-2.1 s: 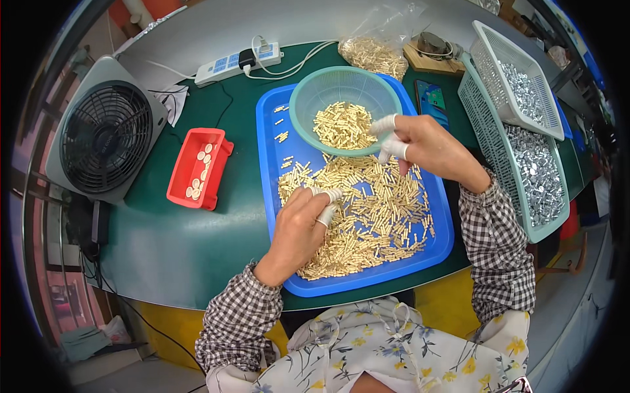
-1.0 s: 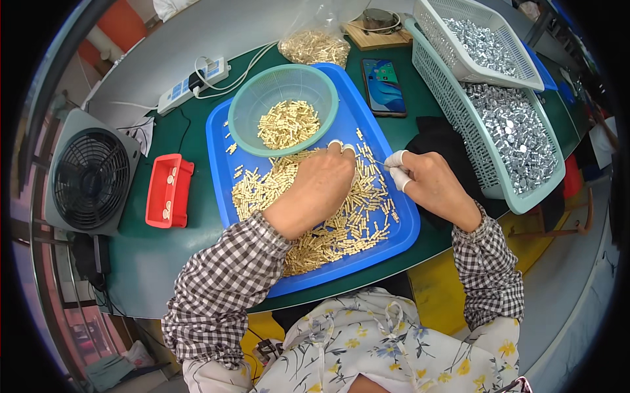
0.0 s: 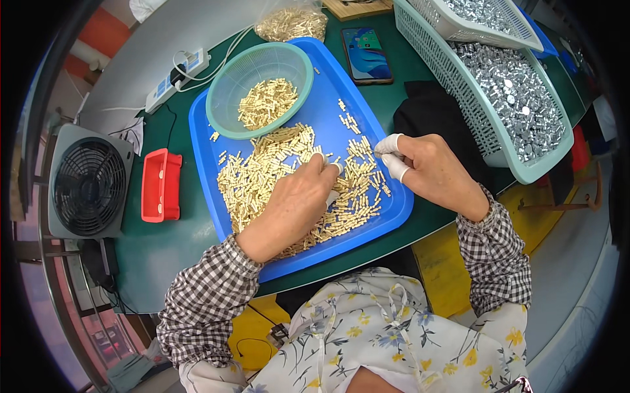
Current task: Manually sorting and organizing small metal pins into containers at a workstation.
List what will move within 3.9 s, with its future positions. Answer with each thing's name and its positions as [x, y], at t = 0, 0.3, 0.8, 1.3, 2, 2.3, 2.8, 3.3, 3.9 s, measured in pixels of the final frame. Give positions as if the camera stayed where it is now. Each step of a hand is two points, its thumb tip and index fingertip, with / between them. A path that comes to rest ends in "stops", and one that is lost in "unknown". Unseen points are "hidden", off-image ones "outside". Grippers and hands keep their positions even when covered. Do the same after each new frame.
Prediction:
thin metal needle: [371, 152] [369, 155] [375, 154] [312, 168] [185, 159] [197, 157] [201, 161] [203, 166] [197, 170]
small bunch of brass pins: hidden hidden hidden hidden [185, 165] [193, 160] [196, 164] [198, 169] [197, 172]
left hand: [320, 194]/[328, 178] [329, 197]/[335, 181] [335, 198]/[339, 188] [271, 189]/[269, 194] [180, 174]/[187, 175] [187, 165]/[194, 169] [193, 170]/[199, 170] [193, 177]/[198, 172] [194, 179]/[200, 176]
right hand: [391, 161]/[384, 149] [391, 162]/[384, 151] [396, 162]/[387, 151] [335, 174]/[329, 161] [200, 161]/[190, 154] [211, 158]/[203, 152] [216, 163]/[208, 156] [217, 168]/[211, 162] [205, 171]/[203, 165]

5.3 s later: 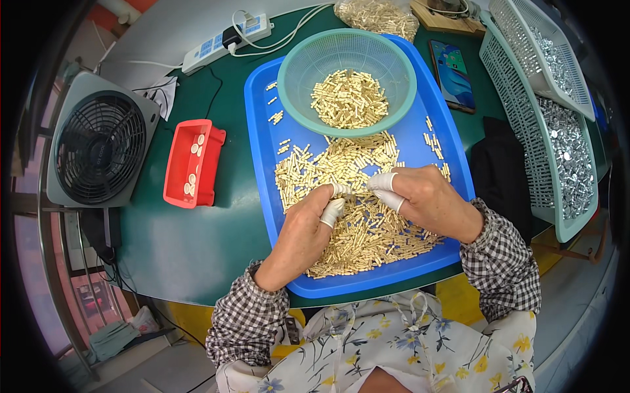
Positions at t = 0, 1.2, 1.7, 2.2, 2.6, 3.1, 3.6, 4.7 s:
thin metal needle: [363, 191] [370, 194] [367, 199] [373, 86] [341, 108] [326, 208] [338, 205] [360, 205]
small bunch of brass pins: [354, 194] [359, 194] [358, 200] [364, 83] hidden hidden hidden hidden
small bunch of brass pins: hidden hidden hidden hidden hidden hidden [330, 207] [354, 206]
left hand: [337, 203]/[342, 197] [338, 203]/[347, 187] [343, 207]/[350, 195] [319, 231]/[332, 219] [305, 236]/[313, 221] [318, 220]/[320, 206] [324, 217]/[325, 203] [341, 219]/[348, 210]
right hand: [382, 199]/[374, 185] [383, 196]/[378, 195] [377, 204]/[363, 186] [386, 92]/[370, 81] [366, 119]/[349, 99] [353, 215]/[338, 203] [365, 213]/[350, 200] [374, 212]/[363, 204]

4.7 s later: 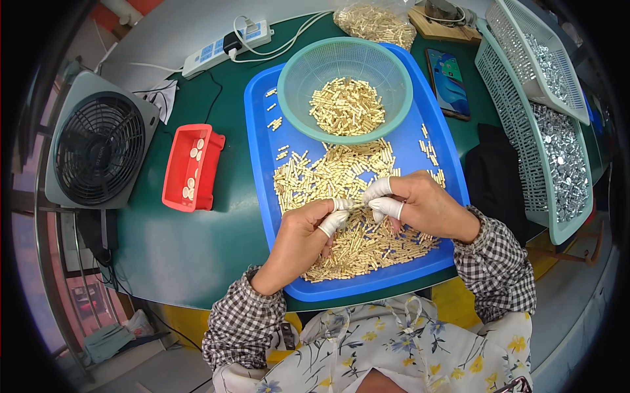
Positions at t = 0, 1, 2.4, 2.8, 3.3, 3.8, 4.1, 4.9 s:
thin metal needle: [361, 205] [353, 202] [383, 142] [391, 101] [357, 201] stops
small bunch of brass pins: [355, 206] [347, 202] [373, 139] hidden hidden hidden hidden hidden
left hand: [343, 219]/[350, 211] [334, 217]/[337, 204] [338, 218]/[349, 210] [326, 230]/[339, 220] [318, 198]/[329, 189] [324, 197]/[335, 190] [331, 205]/[337, 197] [326, 199]/[332, 190]
right hand: [374, 212]/[365, 205] [372, 210]/[365, 199] [395, 147]/[382, 140] [407, 102]/[393, 87] [384, 210]/[373, 196] [378, 214]/[368, 197] [378, 217]/[369, 201] [381, 210]/[372, 196]

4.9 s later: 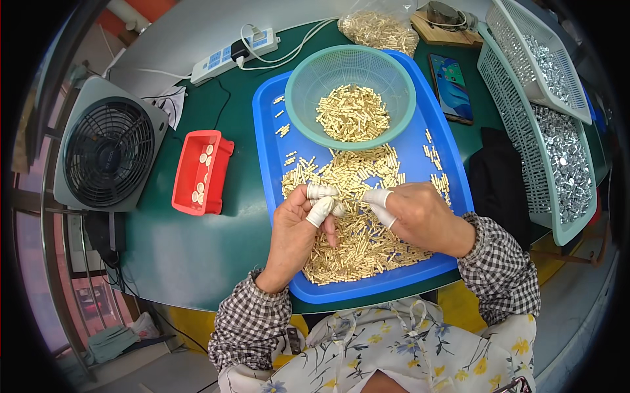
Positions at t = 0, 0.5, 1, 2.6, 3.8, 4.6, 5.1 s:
thin metal needle: [355, 200] [358, 209] [361, 208] [366, 205] [385, 116] [364, 204] [357, 210]
small bunch of brass pins: [344, 199] [354, 210] [355, 208] [360, 206] hidden hidden hidden
left hand: [327, 202]/[333, 193] [344, 216]/[349, 208] [333, 204]/[339, 194] [349, 209]/[351, 201] [338, 222]/[341, 204] [335, 197]/[347, 189] [342, 206]/[346, 190]
right hand: [378, 211]/[369, 199] [373, 219]/[365, 208] [380, 214]/[369, 204] [382, 211]/[372, 200] [405, 127]/[387, 110] [385, 217]/[378, 206] [383, 222]/[375, 213]

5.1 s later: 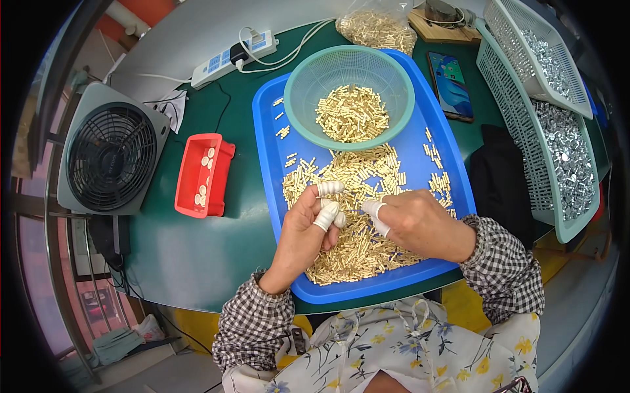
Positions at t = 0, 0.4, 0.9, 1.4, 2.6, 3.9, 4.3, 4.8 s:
thin metal needle: [352, 210] [356, 215] [346, 225] [325, 245] [325, 241] [339, 230] [341, 234] [372, 146]
small bunch of brass pins: hidden [351, 211] hidden hidden hidden [329, 227] [332, 233] [366, 141]
left hand: [337, 206]/[341, 190] [346, 215]/[350, 195] [323, 211]/[327, 183] [306, 223]/[306, 193] [305, 231]/[293, 183] [314, 225]/[322, 217] [314, 231]/[324, 220] [310, 220]/[316, 201]
right hand: [378, 222]/[370, 213] [377, 226]/[370, 216] [362, 235]/[355, 223] [340, 255]/[339, 246] [346, 253]/[334, 240] [355, 238]/[345, 230] [356, 237]/[337, 221] [384, 157]/[365, 137]

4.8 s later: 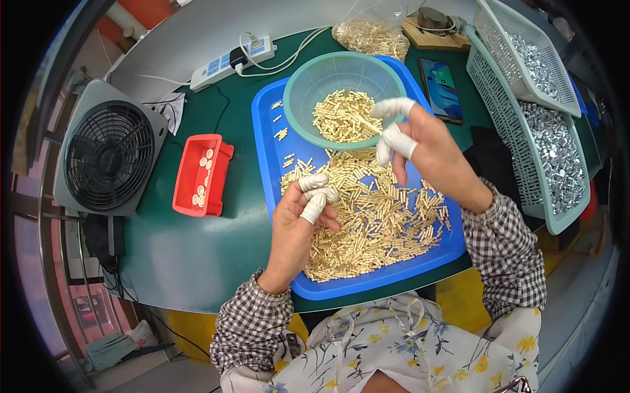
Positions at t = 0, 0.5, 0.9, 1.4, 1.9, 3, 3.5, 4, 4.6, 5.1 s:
thin metal needle: [376, 131] [401, 116] [437, 195] [464, 222] [468, 239] [411, 233] [359, 208] [351, 209] [357, 209] [362, 221]
small bunch of brass pins: hidden hidden hidden hidden hidden [384, 239] [353, 209] [346, 210] [351, 209] [357, 221]
left hand: [322, 198]/[326, 182] [342, 218]/[345, 201] [397, 246]/[400, 236] [427, 263]/[435, 255] [427, 271]/[434, 264] [378, 250]/[375, 244] [347, 221]/[347, 213] [339, 220]/[337, 212] [342, 216]/[343, 205] [354, 225]/[359, 216]
right hand: [387, 140]/[371, 124] [425, 126]/[403, 116] [453, 195]/[449, 192] [477, 229]/[477, 224] [480, 243]/[478, 236] [426, 240]/[417, 235] [380, 214]/[369, 204] [371, 218]/[360, 207] [379, 219]/[368, 208] [373, 227]/[365, 217]

